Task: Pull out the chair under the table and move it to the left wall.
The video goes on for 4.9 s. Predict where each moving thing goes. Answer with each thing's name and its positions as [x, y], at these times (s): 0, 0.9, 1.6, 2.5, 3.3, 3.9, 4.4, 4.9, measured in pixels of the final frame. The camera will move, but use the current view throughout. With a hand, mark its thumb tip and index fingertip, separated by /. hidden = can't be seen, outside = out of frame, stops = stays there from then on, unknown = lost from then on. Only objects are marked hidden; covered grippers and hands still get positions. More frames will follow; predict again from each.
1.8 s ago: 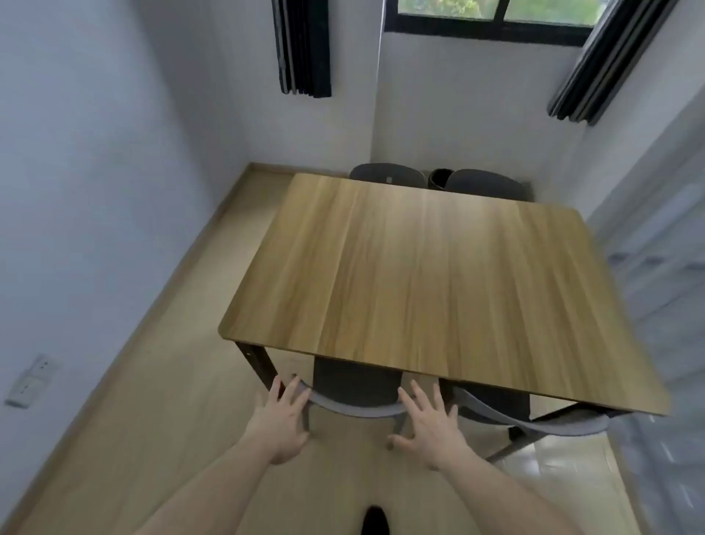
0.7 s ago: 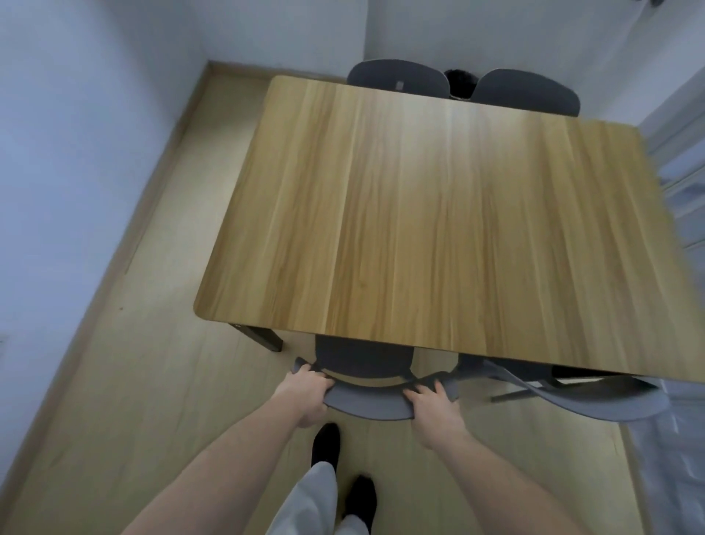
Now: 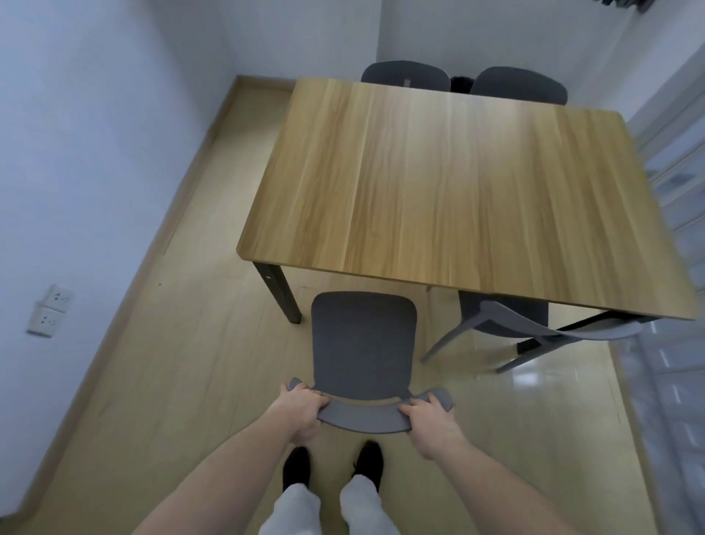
gray plastic chair: [363, 366] [288, 405] [263, 397] [131, 395] outside outside outside outside
left hand: [313, 417]/[324, 409] [210, 422]/[208, 391] [165, 394]/[180, 367] [2, 374]/[33, 349] outside outside outside outside
right hand: [422, 426]/[403, 409] [263, 500]/[266, 488] [227, 476]/[250, 478] [35, 470]/[71, 483] outside outside outside outside

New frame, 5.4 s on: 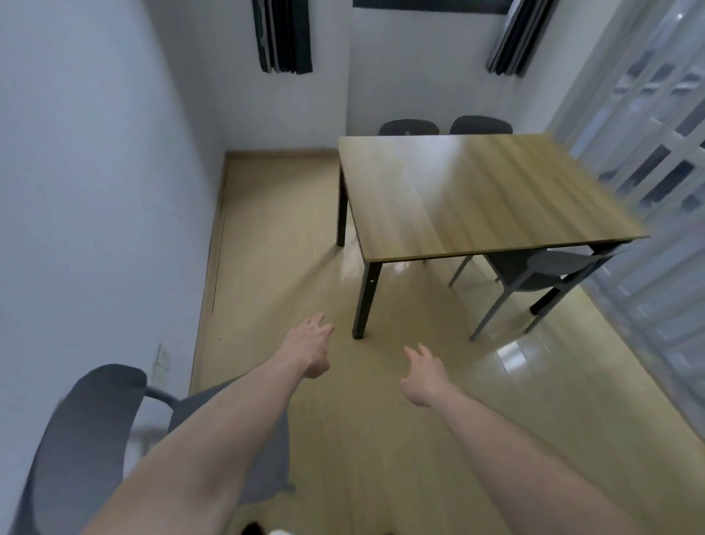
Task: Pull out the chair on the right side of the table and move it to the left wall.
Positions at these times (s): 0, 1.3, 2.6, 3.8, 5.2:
gray plastic chair: [531, 270] [531, 270] [531, 270] [530, 297] [489, 350]
left hand: [318, 358]/[331, 321] [583, 266]/[586, 236] [581, 259]/[564, 247] [547, 282]/[547, 286] [487, 338]/[470, 323]
right hand: [400, 376]/[408, 345] [639, 278]/[651, 253] [615, 253]/[601, 244] [599, 290]/[582, 291] [535, 377]/[523, 374]

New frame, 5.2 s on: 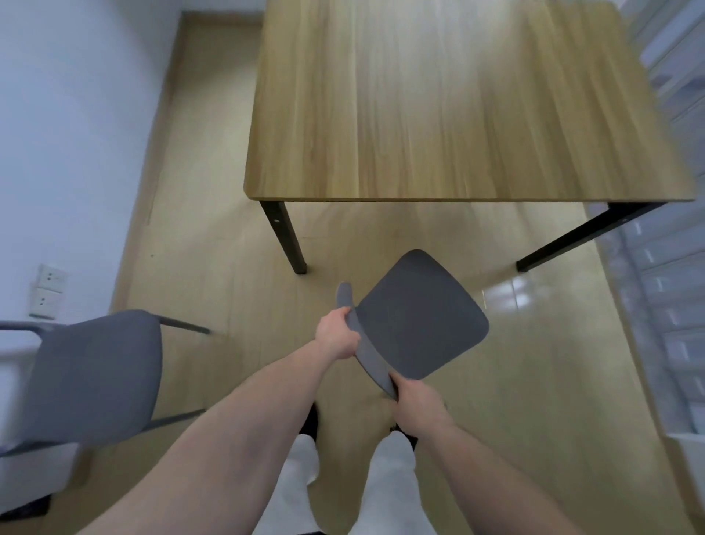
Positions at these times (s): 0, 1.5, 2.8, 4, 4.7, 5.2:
gray plastic chair: [408, 325] [241, 322] [136, 242] [63, 223] [81, 229] [45, 237]
left hand: [353, 337]/[347, 308] [164, 278]/[190, 252] [73, 184]/[114, 171] outside/[2, 162] outside outside
right hand: [398, 400]/[389, 389] [168, 378]/[180, 357] [55, 274]/[95, 250] [116, 254]/[132, 239] [176, 278]/[205, 264] [149, 282]/[174, 279]

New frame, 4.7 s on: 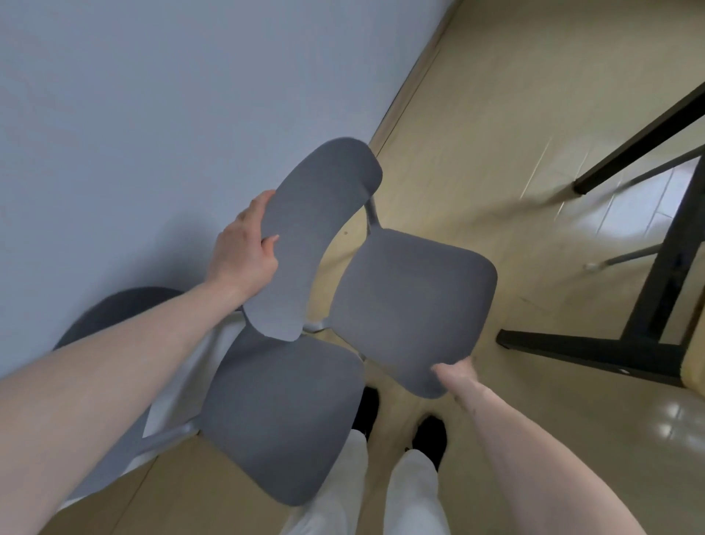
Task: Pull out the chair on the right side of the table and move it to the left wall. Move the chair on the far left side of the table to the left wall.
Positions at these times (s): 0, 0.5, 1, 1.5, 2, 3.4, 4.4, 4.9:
gray plastic chair: [386, 296] [344, 279] [330, 275] [340, 258] stops
left hand: [271, 238]/[268, 193] [204, 220]/[199, 179] [166, 225]/[169, 193] [268, 227]/[292, 192] [639, 206]/[657, 137] outside outside outside
right hand: [431, 369]/[461, 353] [390, 347]/[405, 338] [368, 347]/[385, 334] [402, 351]/[423, 303] outside outside outside outside

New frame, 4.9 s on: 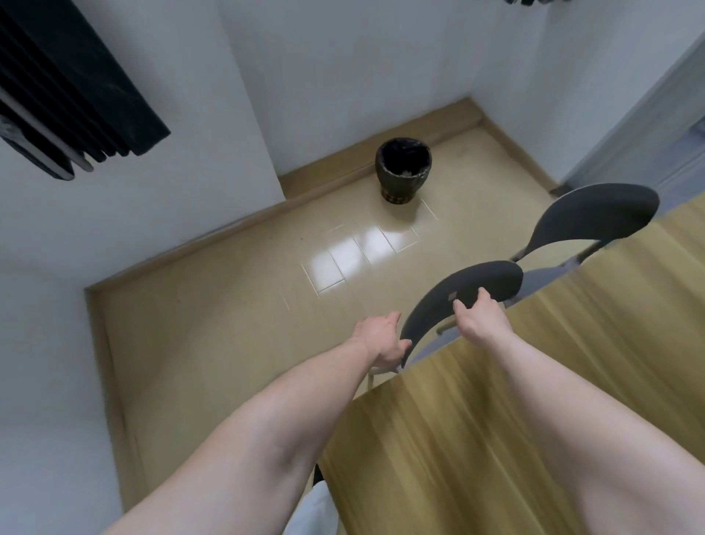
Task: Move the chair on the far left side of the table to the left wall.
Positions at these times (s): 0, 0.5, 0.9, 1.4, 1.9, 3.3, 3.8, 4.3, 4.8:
gray chair with white sticker: [454, 307] [444, 324] [393, 324] [306, 333] [245, 371] outside outside outside outside
left hand: [411, 339]/[396, 315] [405, 329]/[413, 324] [347, 312]/[358, 309] [241, 331]/[247, 326] [164, 416]/[168, 411] outside outside outside outside
right hand: [458, 299]/[483, 289] [433, 280]/[444, 293] [377, 264]/[390, 272] [265, 271]/[287, 253] [246, 341]/[252, 312] outside outside outside outside

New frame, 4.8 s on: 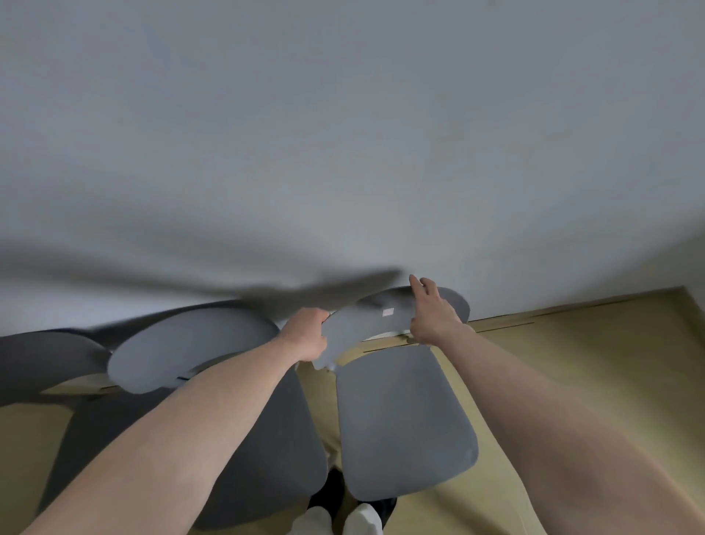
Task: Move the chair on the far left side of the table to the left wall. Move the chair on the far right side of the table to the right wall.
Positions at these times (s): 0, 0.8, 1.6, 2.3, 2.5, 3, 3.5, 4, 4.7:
gray chair with white sticker: [397, 392] [373, 385] [379, 383] [379, 383] [379, 383] hidden hidden hidden hidden
left hand: [313, 338]/[316, 338] [301, 314]/[302, 302] [372, 368]/[398, 325] outside outside outside outside outside unknown
right hand: [425, 324]/[415, 279] [398, 324]/[395, 275] [502, 457]/[513, 396] outside outside outside outside outside outside

